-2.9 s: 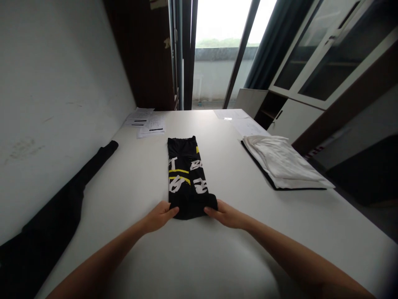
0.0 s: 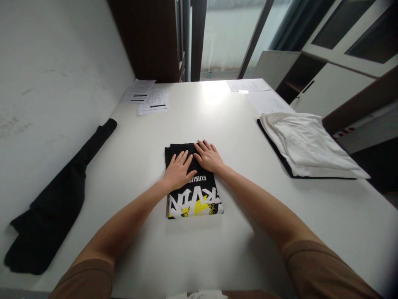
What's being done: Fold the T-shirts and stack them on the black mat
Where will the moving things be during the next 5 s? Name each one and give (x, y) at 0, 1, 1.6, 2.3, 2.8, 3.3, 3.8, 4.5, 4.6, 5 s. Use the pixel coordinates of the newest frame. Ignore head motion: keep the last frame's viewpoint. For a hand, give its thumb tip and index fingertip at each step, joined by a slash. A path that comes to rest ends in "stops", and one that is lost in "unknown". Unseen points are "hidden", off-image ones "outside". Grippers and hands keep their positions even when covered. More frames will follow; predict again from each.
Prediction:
left hand: (194, 170)/(191, 155) (223, 235)/(231, 205) (219, 221)/(222, 193) (185, 164)/(183, 150) (184, 166)/(182, 152) (185, 201)/(187, 177) (182, 221)/(187, 194) (178, 230)/(189, 210) (179, 228)/(191, 212) (193, 215)/(198, 210)
right hand: (194, 155)/(194, 144) (196, 152)/(194, 143) (197, 152)/(194, 144) (197, 159)/(196, 146) (194, 163)/(193, 149) (200, 193)/(196, 171) (205, 210)/(198, 183) (216, 224)/(203, 207) (215, 223)/(203, 207) (217, 215)/(207, 212)

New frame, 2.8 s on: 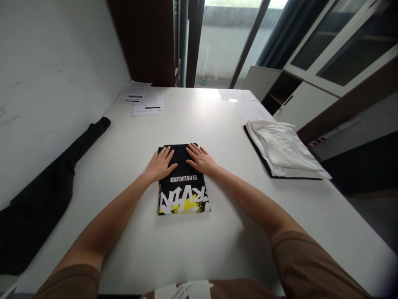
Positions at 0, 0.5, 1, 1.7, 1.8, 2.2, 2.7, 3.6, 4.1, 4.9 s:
black T-shirt with white and yellow print: (183, 179) (183, 179) (183, 179) (183, 179) (183, 179) (182, 177) (191, 186) (198, 203) (197, 200) (219, 198)
left hand: (177, 165)/(175, 151) (176, 196)/(179, 174) (172, 214)/(179, 190) (168, 223)/(179, 205) (170, 221)/(181, 206) (183, 209)/(188, 204) (192, 219)/(198, 217) (177, 168)/(173, 164) (177, 164)/(178, 165) (197, 150)/(198, 157)
right hand: (186, 162)/(185, 149) (191, 189)/(187, 168) (194, 204)/(189, 180) (204, 217)/(193, 202) (203, 216)/(193, 201) (205, 208)/(196, 205) (210, 169)/(204, 165) (199, 171)/(189, 170) (196, 172)/(190, 166) (230, 170)/(227, 175)

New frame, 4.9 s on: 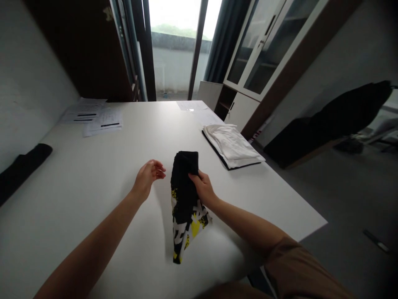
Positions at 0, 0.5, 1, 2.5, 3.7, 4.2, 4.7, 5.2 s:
black T-shirt with white and yellow print: (187, 202) (271, 139) (227, 138) (232, 141) stops
left hand: (157, 162)/(161, 167) (165, 173)/(164, 178) (166, 175)/(165, 180) (160, 177)/(161, 179) (165, 186)/(168, 181) (163, 186)/(167, 180) (159, 186)/(163, 179) (160, 186)/(163, 179)
right hand: (190, 173)/(189, 179) (290, 119)/(278, 131) (229, 128)/(231, 131) (221, 159)/(220, 152) (181, 177)/(178, 167) (176, 173)/(172, 166) stops

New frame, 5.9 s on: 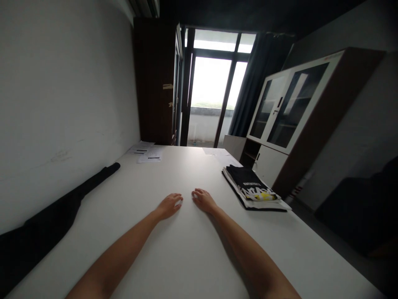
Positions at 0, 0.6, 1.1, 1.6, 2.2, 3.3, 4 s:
black Nike T-shirt: (51, 224) (51, 224) (51, 224) (51, 220) (143, 205) (181, 217) (198, 244)
left hand: (180, 205)/(184, 201) (180, 205)/(184, 200) (173, 201)/(176, 196) (74, 202)/(63, 201) (161, 201)/(161, 199) (169, 197)/(166, 199) (197, 228)/(200, 225)
right hand: (194, 199)/(192, 193) (194, 199)/(192, 193) (194, 199)/(192, 193) (194, 198)/(191, 193) (194, 197)/(191, 194) (189, 203)/(189, 187) (228, 184)/(226, 185)

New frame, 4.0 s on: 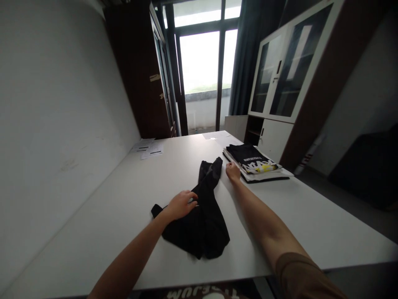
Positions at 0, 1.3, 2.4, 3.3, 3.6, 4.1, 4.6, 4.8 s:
black Nike T-shirt: (198, 216) (195, 201) (179, 207) (180, 213) (181, 214) (176, 218) (175, 217) (173, 216)
left hand: (199, 205)/(201, 202) (175, 191)/(170, 190) (161, 192)/(159, 184) (159, 171)/(156, 168) (155, 168)/(153, 165) (148, 173)/(145, 173) (137, 170)/(137, 168) (135, 173)/(137, 172)
right hand: (228, 163)/(227, 164) (224, 164)/(221, 163) (213, 168)/(213, 167) (203, 165)/(203, 162) (203, 162)/(204, 157) (199, 167)/(200, 169) (214, 157)/(213, 155) (218, 156)/(216, 155)

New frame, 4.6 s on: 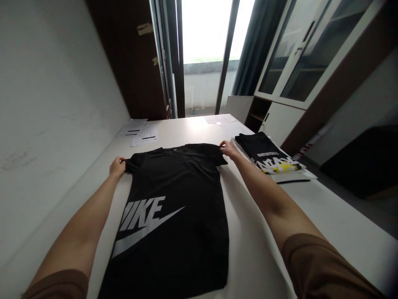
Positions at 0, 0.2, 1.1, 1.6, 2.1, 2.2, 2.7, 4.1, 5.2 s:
black Nike T-shirt: (172, 209) (170, 208) (171, 208) (182, 212) (182, 210) (182, 210) (180, 206) stops
left hand: (125, 163)/(125, 161) (123, 166)/(126, 164) (185, 194)/(183, 190) outside/(269, 271) outside/(265, 284) outside/(265, 287) (174, 181)/(172, 172) (156, 160)/(151, 155) (180, 183)/(179, 173)
right hand: (221, 149)/(221, 147) (227, 148)/(224, 146) (220, 163)/(217, 161) (224, 163)/(221, 162) (223, 163)/(221, 160) (223, 163)/(222, 159) (215, 164)/(214, 159) (196, 155)/(198, 149) (205, 192)/(201, 181)

